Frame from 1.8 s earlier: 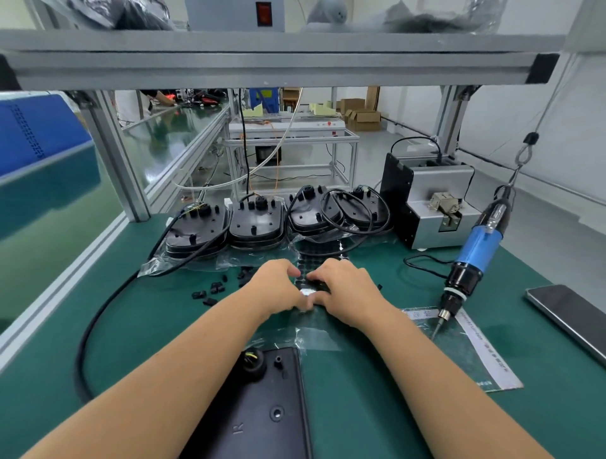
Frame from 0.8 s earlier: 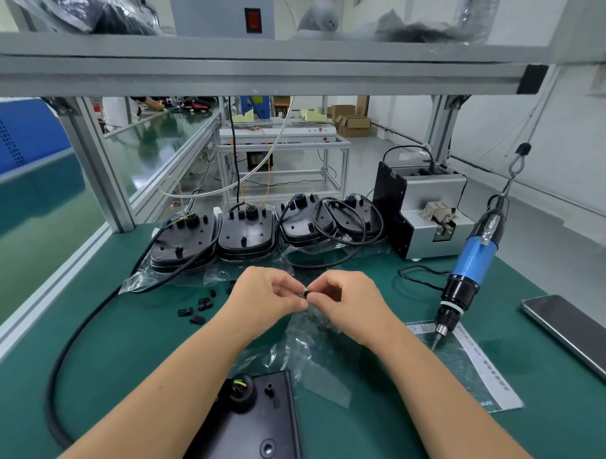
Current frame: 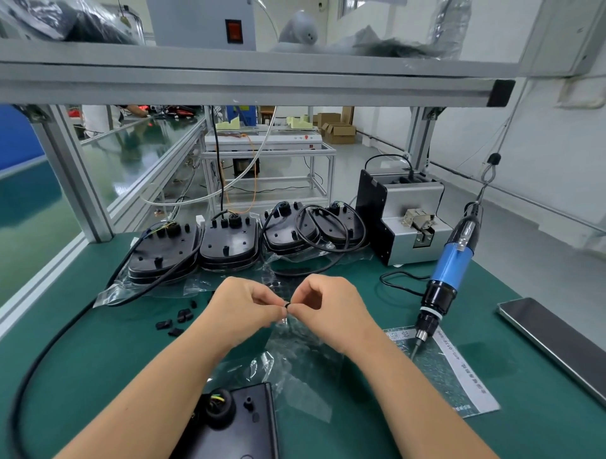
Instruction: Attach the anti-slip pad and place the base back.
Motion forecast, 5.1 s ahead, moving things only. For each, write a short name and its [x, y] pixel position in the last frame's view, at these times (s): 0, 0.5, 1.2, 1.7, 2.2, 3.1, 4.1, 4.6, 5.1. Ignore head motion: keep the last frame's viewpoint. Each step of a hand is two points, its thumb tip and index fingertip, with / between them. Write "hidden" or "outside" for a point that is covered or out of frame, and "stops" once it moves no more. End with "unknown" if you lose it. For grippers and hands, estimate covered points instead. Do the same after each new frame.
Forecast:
clear sheet of black anti-slip pads: [298, 355] [298, 355] [304, 354] [302, 356] [304, 361] [277, 341] stops
small round black anti-slip pad: [287, 306] [286, 306] [288, 307] [287, 305] [285, 310] [240, 443] outside outside outside
left hand: [288, 311]/[287, 311] [286, 312]/[288, 311] [283, 312]/[287, 316] [281, 309]/[286, 315] [276, 310]/[285, 317] [222, 327]/[232, 332] [229, 349]/[235, 357] stops
right hand: [286, 306]/[295, 308] [288, 307]/[292, 308] [297, 299]/[294, 299] [288, 305]/[290, 303] [289, 306]/[292, 307] [231, 439]/[236, 454] [246, 458]/outside outside outside

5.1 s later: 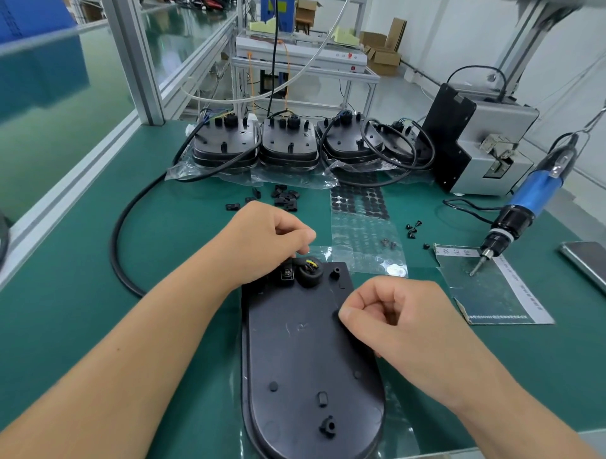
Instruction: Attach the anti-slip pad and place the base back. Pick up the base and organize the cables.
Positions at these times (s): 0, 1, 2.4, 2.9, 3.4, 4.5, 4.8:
black oval base with cable: [311, 355] [311, 355] [311, 355] [309, 352] [294, 332] outside outside
left hand: [311, 231]/[315, 240] [314, 233]/[314, 246] [283, 234]/[273, 232] [276, 249]/[310, 223] [265, 272]/[222, 246] outside outside
right hand: [338, 314]/[340, 322] [328, 302]/[358, 299] [330, 211]/[314, 236] [356, 305]/[348, 304] [333, 268]/[325, 242] [111, 177]/[95, 187] [122, 192]/[108, 201]

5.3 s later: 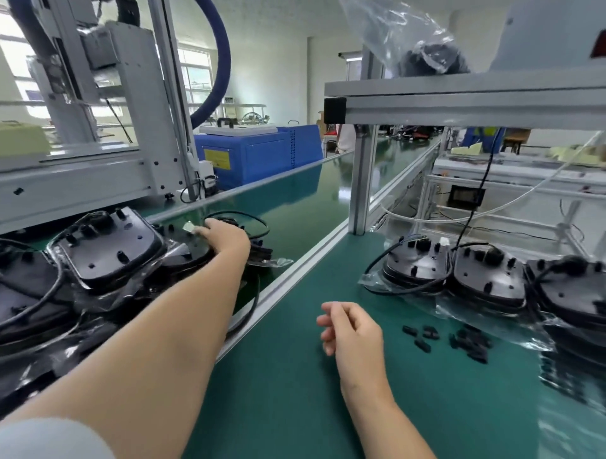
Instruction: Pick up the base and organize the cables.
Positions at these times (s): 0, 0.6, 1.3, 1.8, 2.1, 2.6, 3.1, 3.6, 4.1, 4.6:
black oval base with cable: [417, 262] [417, 262] [412, 231] [418, 304] [369, 304] outside outside outside outside outside
left hand: [223, 234]/[208, 227] [358, 233]/[336, 249] [402, 217]/[399, 231] [396, 275]/[426, 312] [345, 284]/[357, 294] [486, 430]/[472, 439] [362, 381]/[403, 395] [388, 279]/[403, 276] [428, 205]/[422, 231] [411, 209]/[412, 214]
right hand: [334, 307]/[320, 310] [485, 344]/[468, 340] [496, 339]/[478, 337] [437, 341]/[445, 355] [468, 331]/[471, 328] outside outside [406, 307]/[385, 342] [387, 252]/[374, 269] [401, 250]/[388, 261]

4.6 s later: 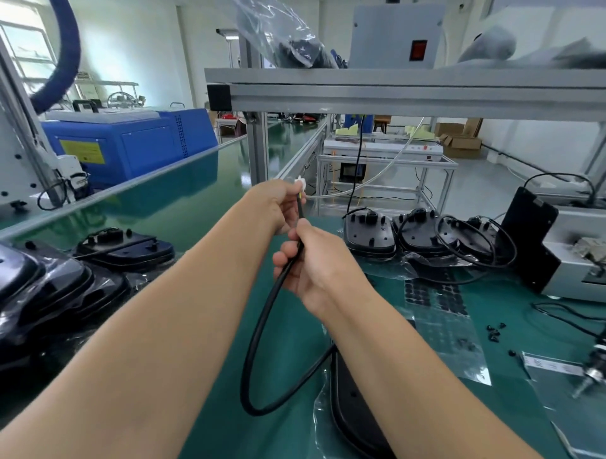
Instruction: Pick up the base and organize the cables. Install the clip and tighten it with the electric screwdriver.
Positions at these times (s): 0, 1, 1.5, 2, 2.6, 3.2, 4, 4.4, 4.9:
black oval base with cable: [371, 397] [379, 362] [377, 374] [381, 384] [380, 388] [385, 400] [384, 416] stops
small black cable clip: hidden hidden hidden [329, 297] [360, 309] [367, 321] [364, 334] stops
blue electric screwdriver: [597, 355] [597, 355] [597, 355] [597, 355] [597, 355] [597, 355] [597, 355] [597, 355] outside
left hand: [303, 187]/[304, 192] [268, 230]/[258, 234] [306, 269]/[311, 271] [328, 294]/[332, 290] [355, 299]/[369, 301] [364, 312]/[385, 295] [397, 286]/[400, 287] [485, 314]/[486, 319] [478, 308]/[503, 316]
right hand: [297, 223]/[287, 234] [286, 376]/[300, 354] [321, 338]/[298, 337] [383, 323]/[376, 315] [374, 312]/[375, 315] [373, 317]/[375, 321] [414, 285]/[408, 290] outside outside

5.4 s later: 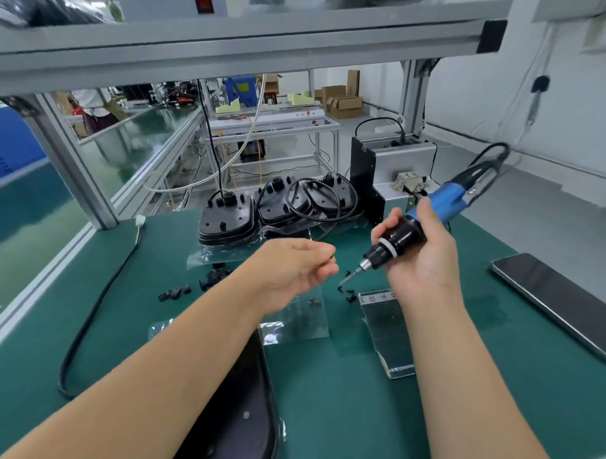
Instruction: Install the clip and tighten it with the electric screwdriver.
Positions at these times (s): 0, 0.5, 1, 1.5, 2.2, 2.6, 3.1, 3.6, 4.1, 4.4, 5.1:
black oval base with cable: [237, 407] [237, 407] [237, 407] [230, 403] [247, 399] [248, 397] [249, 397] [249, 400] [248, 399] [245, 399] [242, 406]
blue electric screwdriver: [441, 205] [447, 203] [445, 206] [372, 181] [198, 199] [160, 188] [153, 179] [134, 195] [78, 216] [54, 227] [60, 225]
small black screw: [333, 258] [323, 270] [326, 268] [291, 287] [240, 345] [211, 360] [204, 322] [198, 334] [183, 338] [181, 339] [186, 344]
left hand: [334, 254]/[335, 257] [318, 273]/[327, 269] [317, 275]/[319, 267] [191, 320]/[189, 334] [189, 322]/[182, 335] [186, 327]/[185, 335] [190, 327]/[180, 339] [183, 330]/[180, 340] [182, 331]/[180, 335] [183, 332]/[174, 336] [191, 332]/[181, 340]
right hand: [415, 197]/[404, 207] [415, 193]/[406, 198] [414, 191]/[402, 198] [358, 172]/[341, 178] [240, 176]/[185, 209] [188, 167]/[147, 189] [163, 150]/[145, 163] [142, 165]/[123, 181] [83, 183]/[84, 180] [70, 195]/[68, 196] [83, 197]/[92, 204]

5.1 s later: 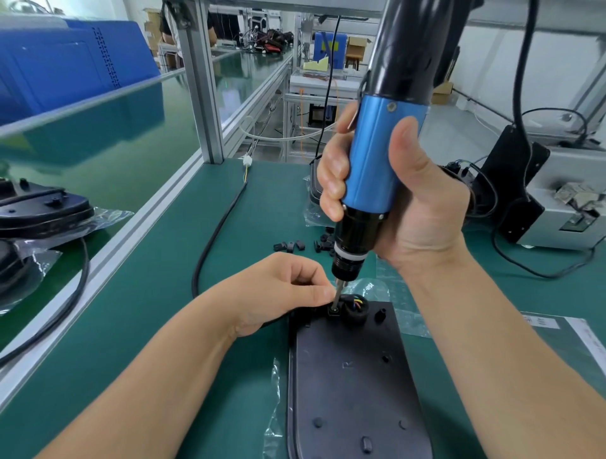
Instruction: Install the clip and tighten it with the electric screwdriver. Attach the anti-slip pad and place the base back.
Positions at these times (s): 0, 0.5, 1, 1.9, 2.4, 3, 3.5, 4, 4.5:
black oval base with cable: [355, 383] [354, 383] [343, 389] [350, 368] stops
clear sheet of black anti-slip pads: [393, 293] [393, 293] [393, 293] [417, 278] [417, 287] [402, 270] [405, 273] [409, 277] [403, 276]
blue electric screwdriver: [381, 154] [401, 154] [597, 237] outside stops
left hand: [331, 296]/[327, 303] [342, 301]/[328, 303] [341, 304]/[326, 310] [436, 295]/[417, 239] [420, 294]/[422, 256] [392, 272]/[399, 257] [395, 274]/[400, 255] [400, 276]/[405, 248] [395, 272]/[390, 258]
right hand: [380, 125]/[326, 136] [404, 104]/[344, 86] [591, 187]/[579, 202] [593, 220]/[592, 200] [470, 286]/[454, 279] [434, 317]/[429, 315] [396, 351]/[394, 345] [453, 281]/[454, 278] [473, 300]/[460, 303]

